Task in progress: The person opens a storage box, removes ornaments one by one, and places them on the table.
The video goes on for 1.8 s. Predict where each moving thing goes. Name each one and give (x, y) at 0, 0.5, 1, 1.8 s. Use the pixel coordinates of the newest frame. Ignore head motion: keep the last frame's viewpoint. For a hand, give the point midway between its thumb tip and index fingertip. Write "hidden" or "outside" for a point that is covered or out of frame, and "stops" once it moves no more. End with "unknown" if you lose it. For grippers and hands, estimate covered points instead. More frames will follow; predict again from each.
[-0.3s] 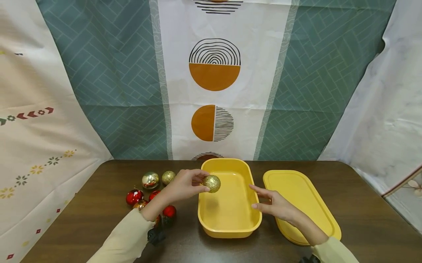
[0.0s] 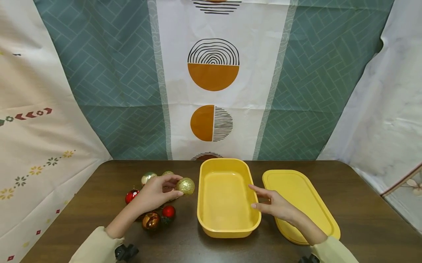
gold glitter ball ornament: (186, 186) (140, 199) (121, 207) hidden
left hand: (181, 187) (135, 199) (114, 209) unknown

